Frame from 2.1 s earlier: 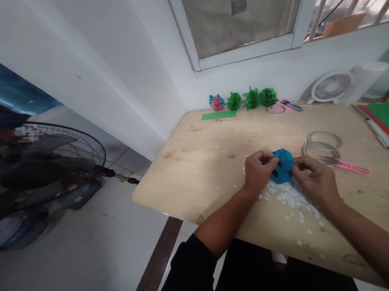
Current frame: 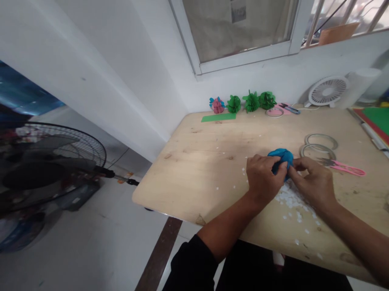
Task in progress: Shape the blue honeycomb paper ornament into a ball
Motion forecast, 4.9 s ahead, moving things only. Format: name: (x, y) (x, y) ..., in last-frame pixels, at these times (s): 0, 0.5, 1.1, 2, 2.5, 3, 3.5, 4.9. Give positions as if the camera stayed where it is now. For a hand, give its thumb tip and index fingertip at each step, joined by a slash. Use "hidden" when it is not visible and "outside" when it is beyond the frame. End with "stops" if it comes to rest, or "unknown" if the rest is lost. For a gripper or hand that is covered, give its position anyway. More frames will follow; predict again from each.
left hand: (284, 163)/(283, 162) (284, 162)/(283, 159) (278, 160)/(278, 157) (275, 159)/(276, 161) (273, 159)/(275, 162) (286, 162)/(280, 161) (285, 162)/(283, 157) (274, 166)/(282, 155)

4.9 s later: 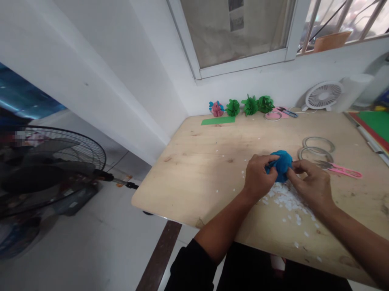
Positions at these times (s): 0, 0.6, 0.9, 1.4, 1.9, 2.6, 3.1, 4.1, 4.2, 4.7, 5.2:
blue honeycomb paper ornament: (281, 166) (279, 165) (280, 168) (280, 169) (280, 168) (279, 168) (281, 169) (285, 171) stops
left hand: (272, 169)/(280, 158) (269, 163)/(273, 156) (271, 165)/(277, 157) (271, 166)/(278, 158) (272, 164)/(279, 159) (270, 162)/(278, 158) (273, 165)/(276, 157) (279, 165)/(283, 159) (279, 165)/(283, 159) (279, 165)/(282, 163) (279, 165)/(281, 166)
right hand: (288, 168)/(288, 172) (291, 165)/(290, 157) (291, 165)/(287, 158) (290, 165)/(286, 160) (289, 165)/(286, 160) (288, 166)/(283, 162) (288, 166)/(285, 160) (287, 161)/(290, 164) (286, 162)/(291, 164) (285, 162)/(293, 168) (285, 164)/(293, 170)

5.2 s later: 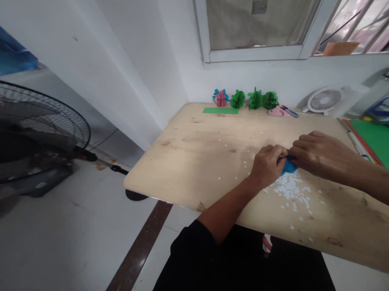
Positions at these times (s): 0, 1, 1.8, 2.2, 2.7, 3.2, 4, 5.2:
blue honeycomb paper ornament: (290, 164) (296, 161) (302, 161) (302, 160) (301, 158) (299, 159) (300, 162) (297, 160)
left hand: (284, 157)/(287, 158) (293, 162)/(291, 149) (297, 165)/(293, 152) (294, 163)/(291, 152) (291, 161)/(289, 153) (290, 162)/(288, 156) (288, 167)/(290, 157) (282, 160)/(284, 162)
right hand: (290, 156)/(297, 162) (306, 156)/(306, 159) (320, 157)/(319, 161) (319, 157)/(320, 161) (318, 155)/(318, 162) (316, 155)/(317, 161) (317, 157)/(317, 162) (311, 155)/(311, 160)

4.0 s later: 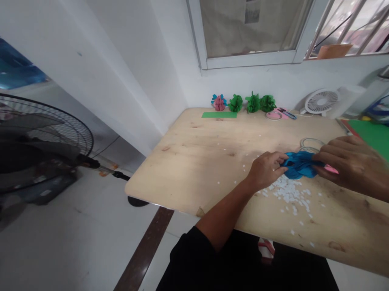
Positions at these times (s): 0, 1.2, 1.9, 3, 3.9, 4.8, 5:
blue honeycomb paper ornament: (298, 165) (295, 163) (290, 163) (289, 165) (291, 167) stops
left hand: (287, 169)/(289, 159) (281, 163)/(283, 165) (275, 163)/(278, 166) (275, 164)/(278, 167) (278, 164)/(281, 168) (278, 164)/(282, 162) (278, 164)/(282, 162)
right hand: (314, 160)/(315, 164) (307, 158)/(308, 162) (304, 156)/(302, 155) (288, 158)/(285, 157) (287, 160)/(285, 160) (291, 158)/(286, 160) (290, 158)/(285, 160)

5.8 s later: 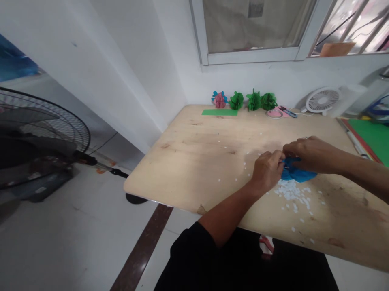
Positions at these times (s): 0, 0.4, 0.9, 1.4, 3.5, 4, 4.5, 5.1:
blue honeycomb paper ornament: (296, 169) (297, 170) (303, 171) (303, 169) (297, 174) (287, 158) (281, 146) (281, 144)
left hand: (281, 164)/(285, 161) (282, 164)/(286, 162) (288, 163)/(289, 160) (288, 154)/(289, 158) (287, 152)/(311, 164) (278, 148)/(290, 149) (269, 141)/(275, 138) (274, 143)/(268, 136)
right hand: (292, 159)/(290, 161) (294, 159)/(290, 160) (300, 158)/(296, 161) (305, 159)/(302, 164) unknown

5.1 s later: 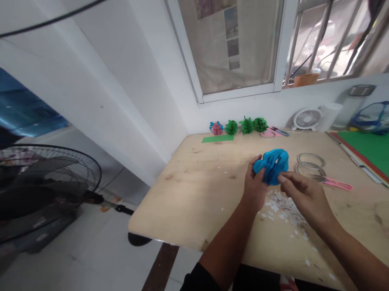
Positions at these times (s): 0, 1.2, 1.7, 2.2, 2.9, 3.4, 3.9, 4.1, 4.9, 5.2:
blue honeycomb paper ornament: (272, 167) (271, 167) (273, 168) (277, 169) (278, 170) (281, 175) (277, 175) stops
left hand: (266, 166)/(261, 158) (266, 169)/(259, 158) (271, 173)/(260, 158) (273, 175)/(263, 160) (280, 180)/(265, 159) (284, 183)/(270, 161) (276, 176)/(263, 160) (274, 175)/(262, 160) (277, 178)/(265, 160) (271, 174)/(262, 160)
right hand: (277, 177)/(276, 184) (281, 181)/(275, 181) (281, 180)/(278, 183) (280, 181)/(283, 186) (287, 182)/(286, 187) (293, 187)/(291, 191) (289, 188)/(280, 185) (288, 188)/(280, 184) (289, 186)/(284, 190) (286, 187)/(279, 184)

